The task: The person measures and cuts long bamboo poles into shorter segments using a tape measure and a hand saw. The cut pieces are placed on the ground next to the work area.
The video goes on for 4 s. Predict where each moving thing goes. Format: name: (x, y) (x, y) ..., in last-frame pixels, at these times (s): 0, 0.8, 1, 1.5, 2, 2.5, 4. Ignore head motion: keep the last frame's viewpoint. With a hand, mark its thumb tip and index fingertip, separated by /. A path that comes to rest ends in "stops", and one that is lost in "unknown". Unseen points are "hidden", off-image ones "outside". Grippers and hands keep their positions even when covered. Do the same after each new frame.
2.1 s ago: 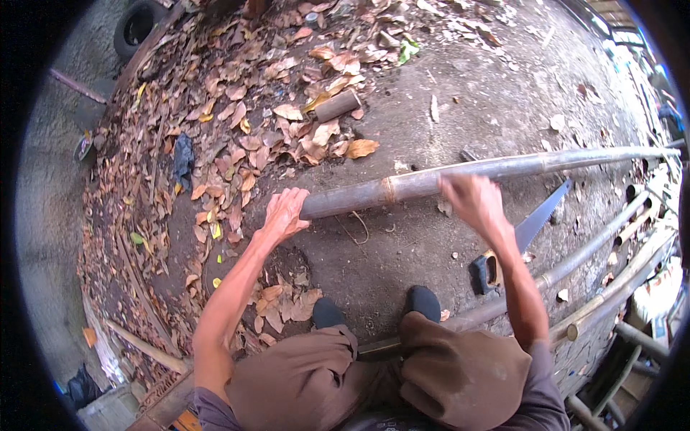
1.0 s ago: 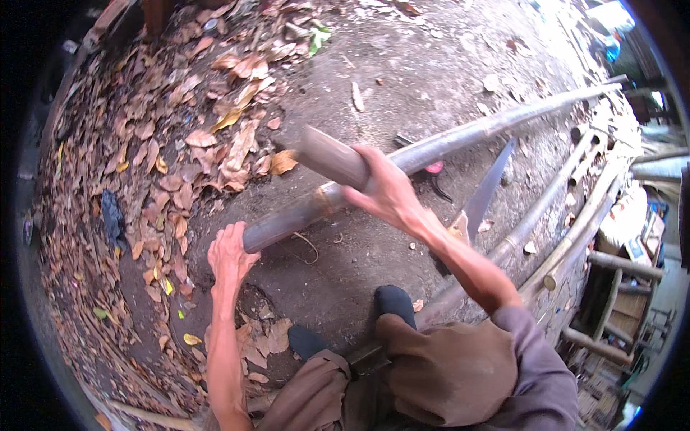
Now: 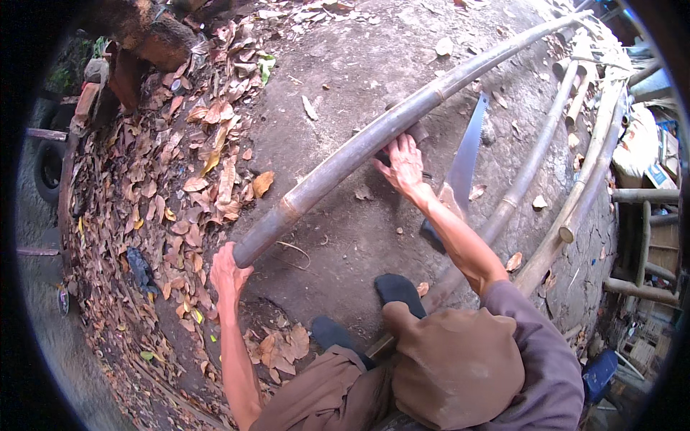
long bamboo pole: (401, 116) (377, 135) stops
red and black tape measure: (371, 182) (331, 248) (315, 255) (346, 195) (401, 143) (398, 131) (398, 144)
left hand: (247, 269)/(233, 246) (318, 249)/(325, 242) (294, 258)/(302, 253) (233, 266)/(244, 264) (231, 257)/(240, 257) (297, 176)/(290, 176) (321, 178)/(313, 179)
right hand: (377, 162)/(390, 137) (324, 254)/(330, 245) (317, 263)/(322, 239) (348, 204)/(351, 177) (398, 152)/(396, 130) (393, 141)/(390, 121) (394, 156)/(390, 137)

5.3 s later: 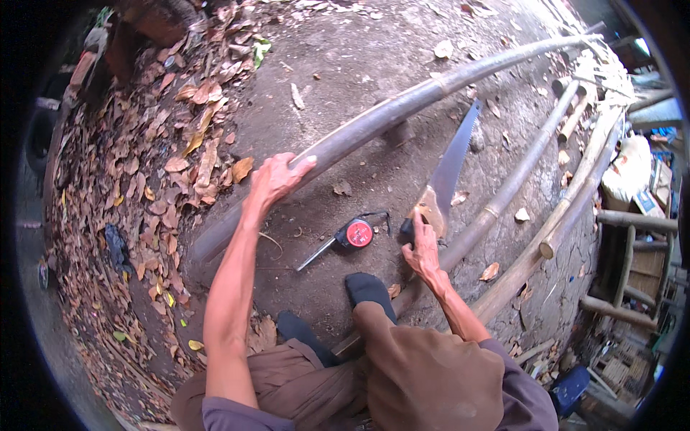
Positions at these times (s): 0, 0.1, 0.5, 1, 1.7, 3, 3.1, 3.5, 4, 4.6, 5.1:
hand saw: (444, 181) (453, 177) (483, 134) (335, 150) (342, 154) (353, 182) (380, 239) (358, 205) (372, 224) (377, 232) (367, 219)
left hand: (312, 160)/(295, 164) (323, 159)/(304, 165) (323, 153)/(303, 156) (323, 156)/(302, 157) (325, 156)/(305, 158) (327, 176)/(309, 159) (319, 177)/(299, 161) (323, 176)/(306, 158) stops
right hand: (411, 245)/(420, 210) (424, 240)/(444, 207) (476, 238)/(506, 199) (370, 199)/(373, 172) (376, 213)/(378, 185) (394, 246)/(395, 215) (424, 301)/(422, 272) (400, 260)/(402, 230) (409, 280)/(408, 250) (427, 297)/(426, 269) (417, 278)/(414, 252)

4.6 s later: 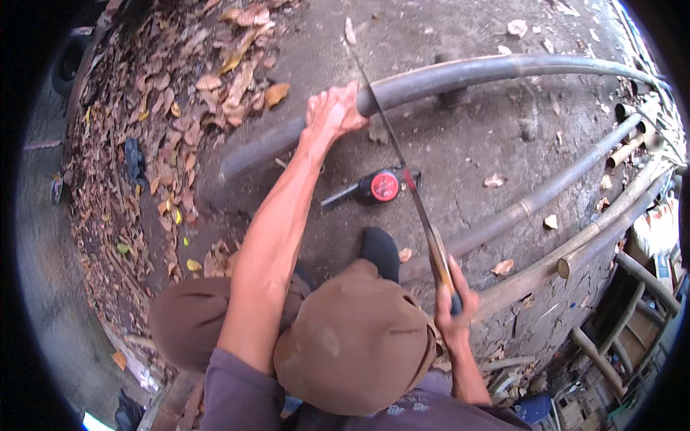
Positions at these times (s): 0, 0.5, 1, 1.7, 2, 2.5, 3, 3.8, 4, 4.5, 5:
long bamboo pole: (442, 78) (447, 75) (452, 74) (460, 77) (457, 76) (465, 79) (468, 79) (540, 73) (501, 70) (450, 77) (366, 93)
red and black tape measure: (383, 186) (383, 186) (383, 186) (383, 186) (383, 186) (383, 186) (383, 186) (383, 186) (383, 186) (380, 191) (339, 196)
hand saw: (413, 192) (409, 174) (405, 154) (397, 113) (394, 109) (396, 97) (396, 106) (515, 185) (499, 171) (489, 165) (489, 165)
medium bamboo segment with a node: hidden hidden hidden hidden hidden (308, 135) (309, 140) (327, 172) stops
left hand: (366, 117)/(353, 96) (366, 116)/(357, 94) (365, 117)/(357, 91) (372, 119)/(365, 94) (372, 117)/(365, 91) (375, 119)/(368, 94) (380, 126)/(373, 97) (381, 119)/(372, 87) (293, 147)/(290, 111) (247, 175)/(242, 139) (342, 178)/(347, 166)
right hand: (442, 277)/(451, 247) (439, 253)/(445, 225) (431, 234)/(437, 205) (420, 202)/(429, 175) (421, 201)/(429, 172) (415, 182)/(425, 153) (417, 180)/(426, 154) (484, 221)/(509, 214) (433, 210)/(467, 187) (382, 204)/(394, 163) (367, 188)/(374, 172)

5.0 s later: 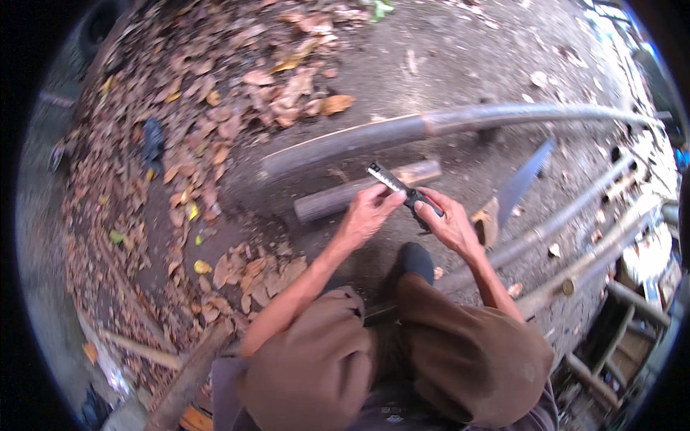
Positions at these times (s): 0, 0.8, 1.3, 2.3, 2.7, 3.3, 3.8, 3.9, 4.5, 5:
long bamboo pole: (453, 121) (453, 121) (453, 121) (482, 114) (493, 116) (513, 112) (501, 111) (498, 111) (499, 112) (493, 111)
red and black tape measure: (423, 203) (436, 136) (460, 130) (464, 127) (435, 213) (461, 224) stops
hand saw: (511, 194) (511, 194) (511, 194) (511, 194) (511, 194) (514, 195) (589, 198) (581, 176) (470, 121) (473, 142)
left hand: (396, 193)/(395, 184) (297, 161)/(310, 167) (339, 127)/(325, 134) (417, 128)/(391, 132) (413, 128)/(386, 128) (431, 125)/(406, 119) (428, 122)/(402, 112) (425, 122)/(399, 113) (428, 121)/(397, 117) (428, 121)/(403, 114)
right hand: (418, 205)/(418, 192) (426, 143)/(445, 127) (446, 138)/(457, 124) (443, 137)/(455, 126) (412, 227)/(422, 208) (460, 249)/(468, 223) (540, 261)/(576, 249) (542, 247)/(572, 227) (467, 173)/(476, 151) (478, 206)/(487, 180)

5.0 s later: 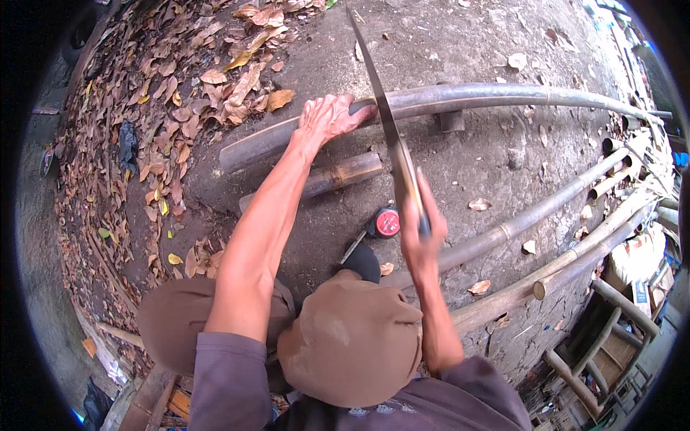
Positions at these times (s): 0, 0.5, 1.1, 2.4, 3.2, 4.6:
long bamboo pole: (440, 98) (444, 98) (443, 100) (456, 102) (458, 103) (450, 103)
hand saw: (392, 138) (390, 104) (397, 144) (408, 115) (411, 113) (406, 135)
left hand: (372, 111)/(351, 105) (366, 126)/(350, 102) stops
right hand: (414, 205)/(427, 176) (409, 175)/(420, 147) (417, 211)/(428, 181) (418, 181)/(427, 156) (420, 187)/(430, 161) (424, 211)/(433, 183)

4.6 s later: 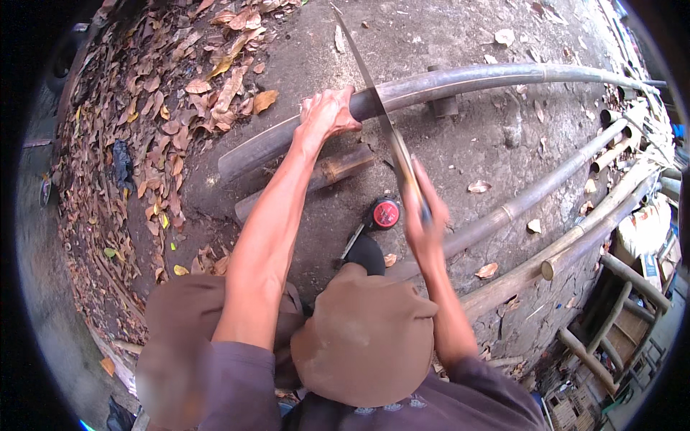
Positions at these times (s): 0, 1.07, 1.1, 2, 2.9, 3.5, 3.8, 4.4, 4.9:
hand saw: (386, 124) (377, 85) (381, 93) (379, 95) (381, 96) (376, 108) (386, 146) (375, 97) (370, 94)
right hand: (416, 198)/(424, 169) (395, 135)/(404, 107) (399, 160)/(408, 131) (398, 156)/(408, 129) (402, 171)/(410, 145) (401, 176)/(408, 151) (414, 215)/(419, 191) (394, 157)/(402, 132) (393, 166)/(400, 140)

